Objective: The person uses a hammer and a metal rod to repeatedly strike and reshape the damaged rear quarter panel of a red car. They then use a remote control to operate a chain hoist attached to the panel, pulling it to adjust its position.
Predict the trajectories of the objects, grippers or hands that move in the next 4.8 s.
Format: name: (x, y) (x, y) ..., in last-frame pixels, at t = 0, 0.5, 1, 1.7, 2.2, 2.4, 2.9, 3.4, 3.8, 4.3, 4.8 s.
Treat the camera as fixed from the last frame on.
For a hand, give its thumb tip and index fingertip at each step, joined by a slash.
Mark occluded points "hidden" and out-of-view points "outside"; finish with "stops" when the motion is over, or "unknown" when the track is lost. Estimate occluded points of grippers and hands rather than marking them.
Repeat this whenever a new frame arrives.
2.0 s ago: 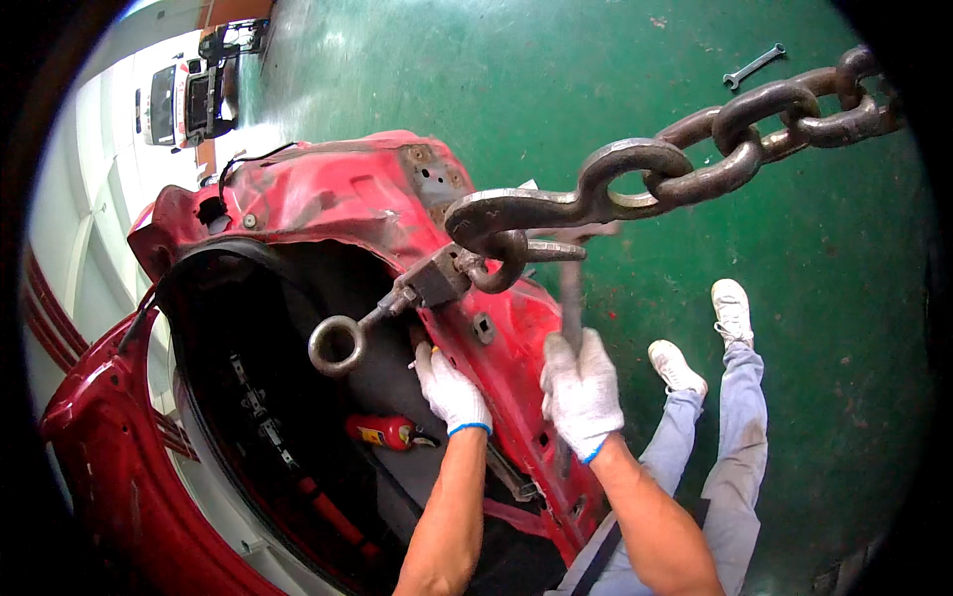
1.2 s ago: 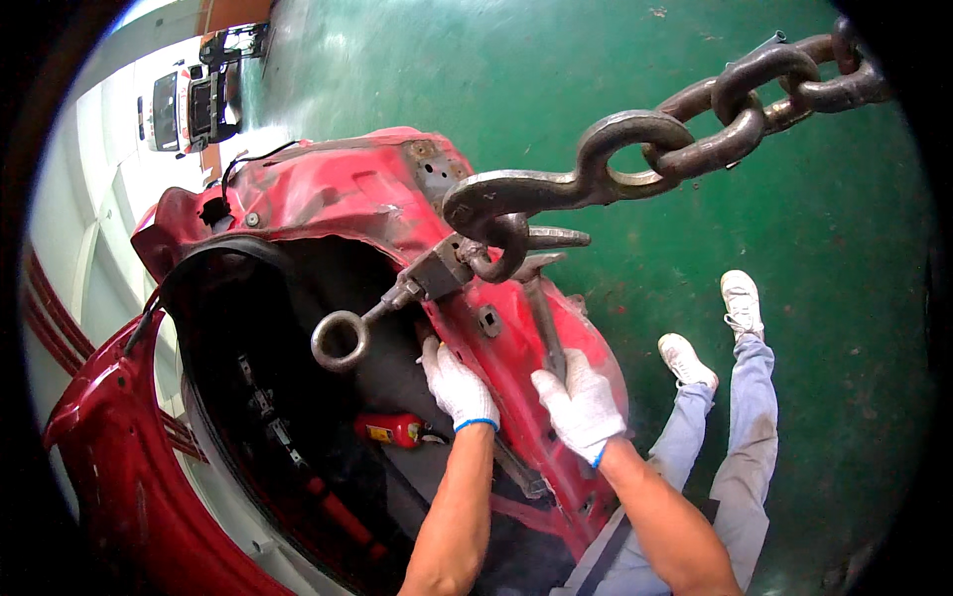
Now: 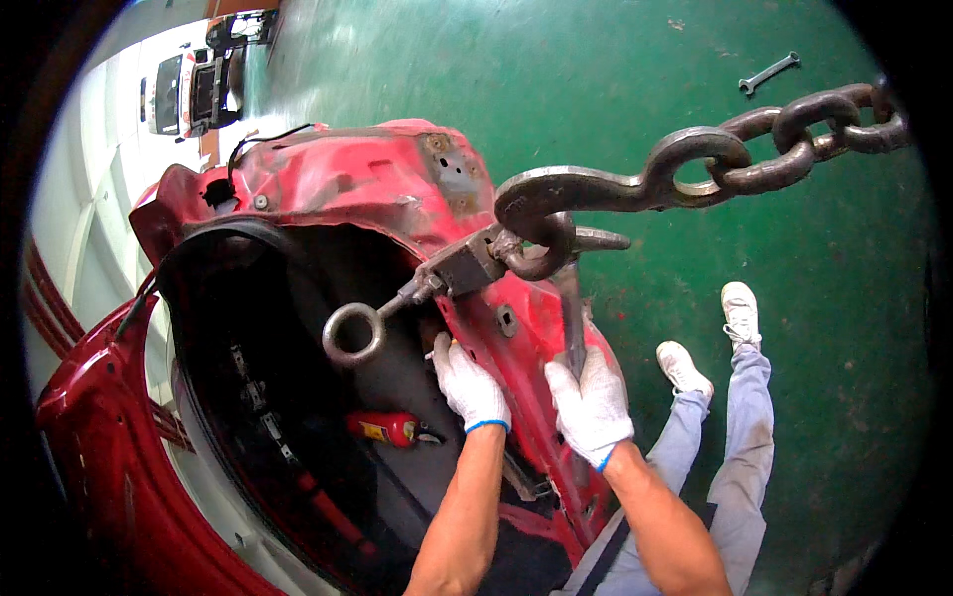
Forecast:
slim metal body hammer: (573, 340) (558, 345) (581, 337) (554, 333) (625, 293) (543, 336) (579, 312) (571, 327) (534, 349) (572, 320) (619, 342)
left hand: (453, 346)/(449, 329) (456, 345)/(454, 329) (452, 343)/(452, 326) (443, 332)/(451, 325) (430, 341)/(438, 332) (432, 337)/(440, 330) (439, 336)/(445, 329) (436, 332)/(444, 330) (438, 331)/(445, 330) (434, 330)/(448, 325) (437, 340)/(440, 323)
right hand: (551, 365)/(563, 363) (540, 378)/(560, 373) (557, 361)/(559, 363) (554, 359)/(555, 324) (615, 305)/(622, 283) (546, 363)/(552, 318) (574, 334)/(580, 304) (557, 347)/(561, 317) (534, 371)/(532, 345) (558, 341)/(564, 316) (609, 374)/(605, 349)

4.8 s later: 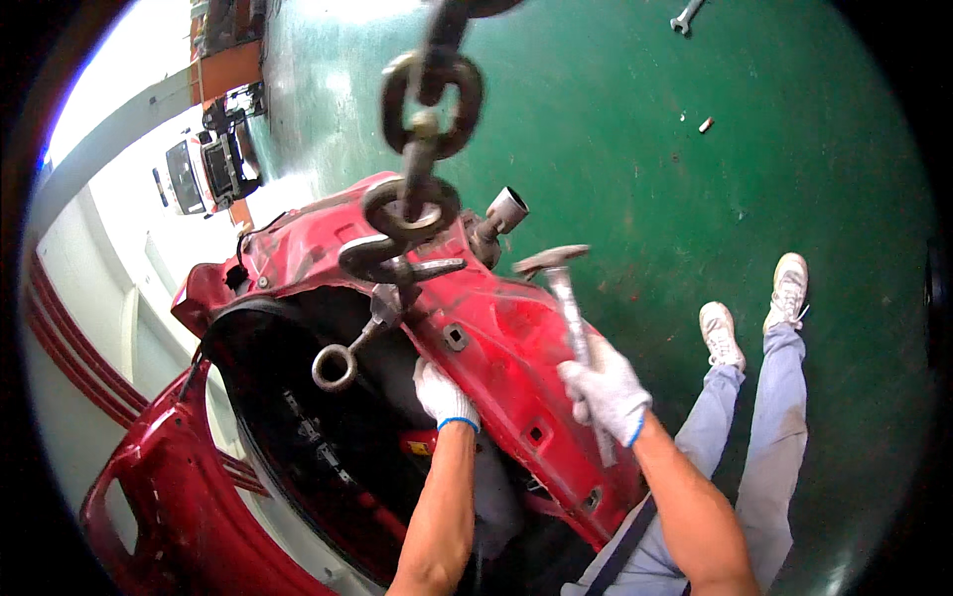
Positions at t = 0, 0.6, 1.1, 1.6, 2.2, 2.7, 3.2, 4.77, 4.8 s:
slim metal body hammer: (576, 335) (624, 349) (535, 356) (574, 355) (680, 390) (646, 406) (373, 314) (315, 278) (318, 283)
cigarette: hidden (423, 374) (435, 367) (438, 368) (443, 368) (449, 366) (456, 354) (454, 361) (456, 363)
left hand: (430, 360)/(433, 344) (440, 357)/(442, 345) (445, 360)/(443, 352) (447, 360)/(445, 353) (459, 358)/(458, 350) (466, 356)/(455, 352) (468, 348)/(461, 341) (473, 357)/(451, 353) (476, 356)/(451, 354)
right hand: (565, 368)/(569, 344) (609, 366)/(617, 373) (519, 379)/(533, 377) (558, 384)/(574, 380) (666, 402)/(672, 410) (633, 420)/(651, 426) (377, 414)/(410, 337) (310, 273)/(310, 271) (308, 273)/(309, 270)

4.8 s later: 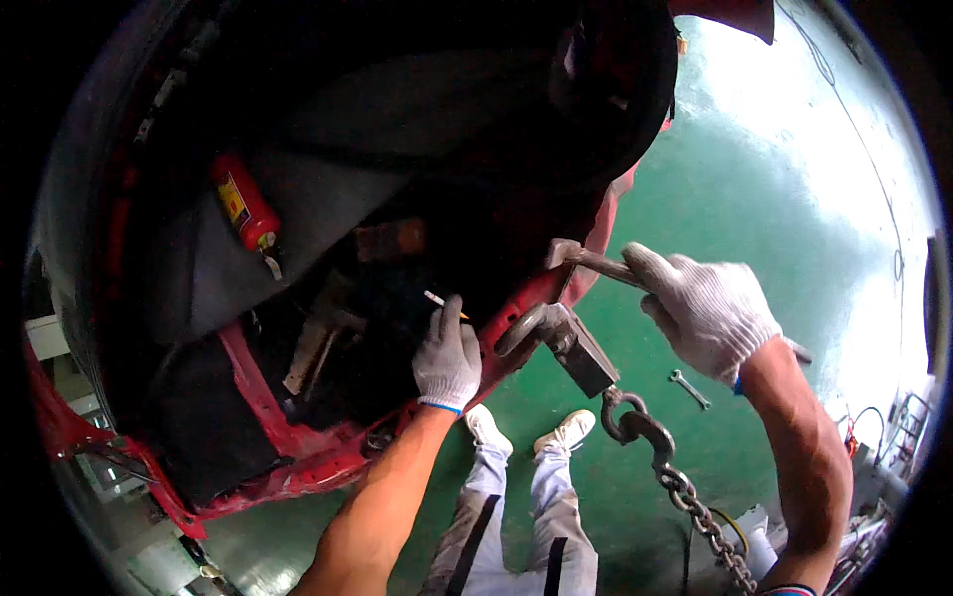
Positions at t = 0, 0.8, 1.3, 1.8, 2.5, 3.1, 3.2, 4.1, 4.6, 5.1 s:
slim metal body hammer: (628, 276) (601, 231) (581, 224) (626, 245) (636, 260) (630, 280) (606, 270) (617, 271) (670, 367) (603, 458)
right hand: (655, 298)/(648, 268) (558, 225)/(570, 209) (568, 235)/(557, 209) (619, 254)/(596, 229) (614, 268)/(597, 256) (605, 275)/(635, 288) (602, 275)/(596, 262) (617, 273)/(609, 256) (664, 403)/(667, 373) (583, 477)/(588, 452)

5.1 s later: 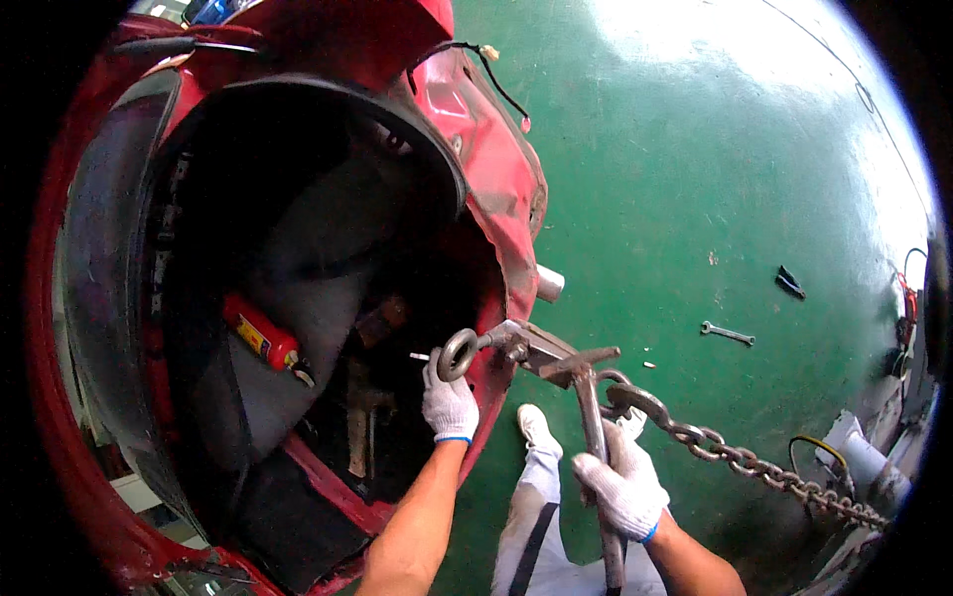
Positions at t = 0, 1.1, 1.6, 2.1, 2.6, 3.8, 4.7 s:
slim metal body hammer: (596, 440) (429, 407) (417, 377) stops
heavy sledgehammer: (371, 429) (371, 429) (371, 429) (367, 423) (441, 294) (398, 308) (425, 292)
left hand: (455, 366)/(437, 350) (321, 479)/(333, 446) (378, 446)/(359, 434) (379, 431)/(375, 431) (457, 305)/(454, 304) (420, 299)/(415, 303) (448, 299)/(442, 297)
right hand: (580, 463)/(587, 438) (418, 361)/(426, 364) (412, 399)/(432, 371) (395, 472)/(414, 441) (396, 376)/(409, 367) (383, 376)/(397, 375) (398, 379)/(417, 369)

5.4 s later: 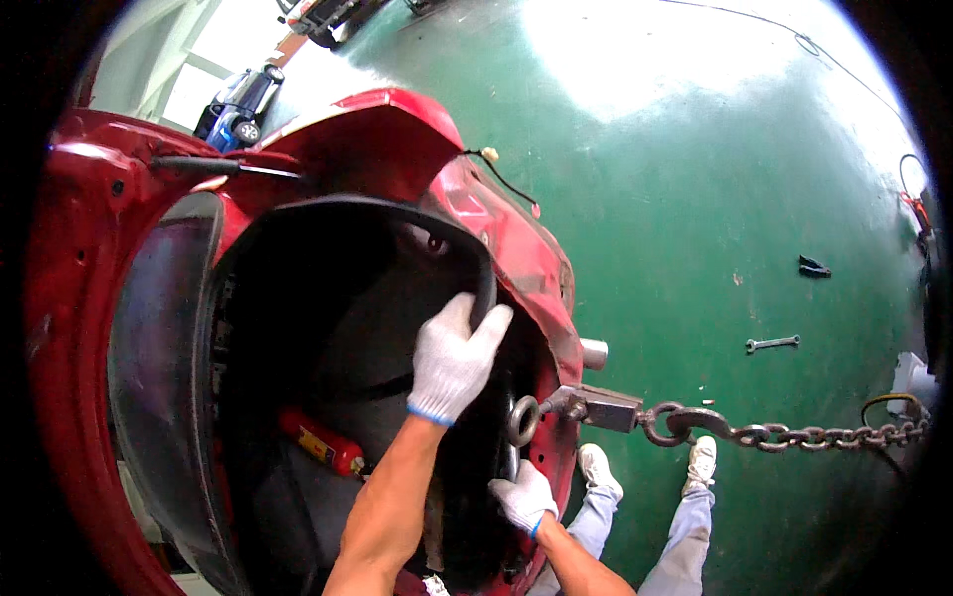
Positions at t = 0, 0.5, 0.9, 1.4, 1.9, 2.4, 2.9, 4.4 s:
heavy sledgehammer: (511, 440) (511, 449) (512, 432) (522, 433) (527, 442) (515, 441) (520, 437) (453, 384)
black rubber trunk seal: (484, 276) (253, 334) (395, 240) (437, 226) (362, 246) (139, 370) (413, 234) (400, 245)
left hand: (503, 314)/(487, 321) (257, 386)/(251, 378) (431, 278)/(418, 279) (473, 329)/(439, 319) (448, 268)/(418, 263) (152, 420)/(167, 394) (481, 251)/(465, 241) (461, 397)/(467, 394)
right hand: (494, 480)/(513, 478) (498, 479)/(515, 476) (502, 485)/(518, 481) (511, 485)/(525, 480) (513, 486)/(530, 483) (504, 491)/(518, 484) (506, 489)/(527, 486) (462, 496)/(478, 472)

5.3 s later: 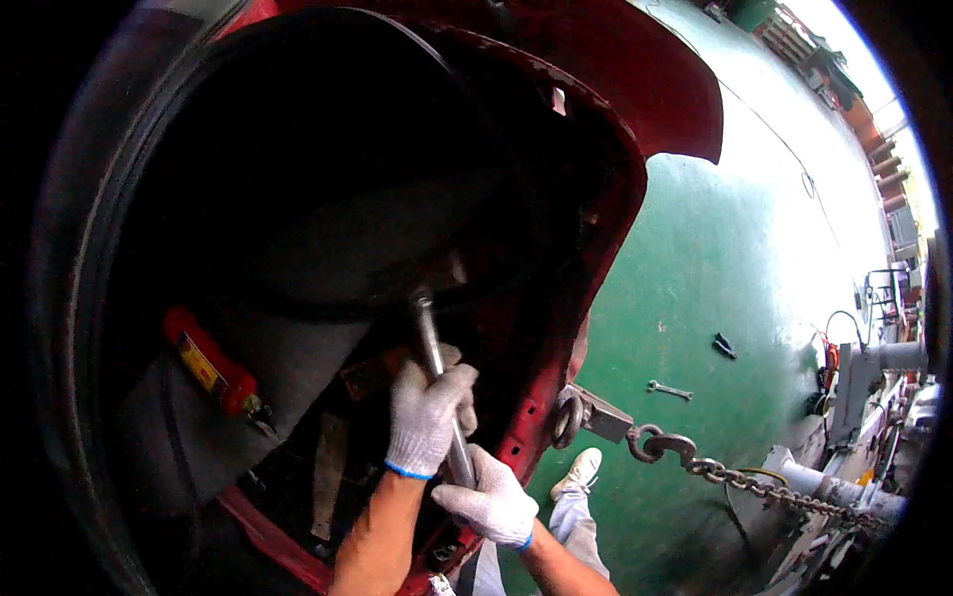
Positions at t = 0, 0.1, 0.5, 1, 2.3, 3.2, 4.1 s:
heavy sledgehammer: (432, 350) (444, 352) (430, 383) (606, 449) (662, 422) (534, 419) (504, 364)
black rubber trunk seal: (514, 164) (514, 164) (514, 164) (504, 132) (235, 89) (348, 28) (348, 28)
left hand: (469, 369)/(455, 357) (484, 372)/(468, 363) (467, 411)/(458, 392) (556, 190)/(544, 168) (218, 150)/(197, 130) (506, 476)/(507, 430) (521, 406)/(503, 396)
right hand: (435, 492)/(441, 471) (448, 494)/(450, 468) (436, 478)/(457, 451) (530, 501)/(543, 488) (599, 477)/(609, 469) (488, 521)/(517, 467) (436, 488)/(451, 462)

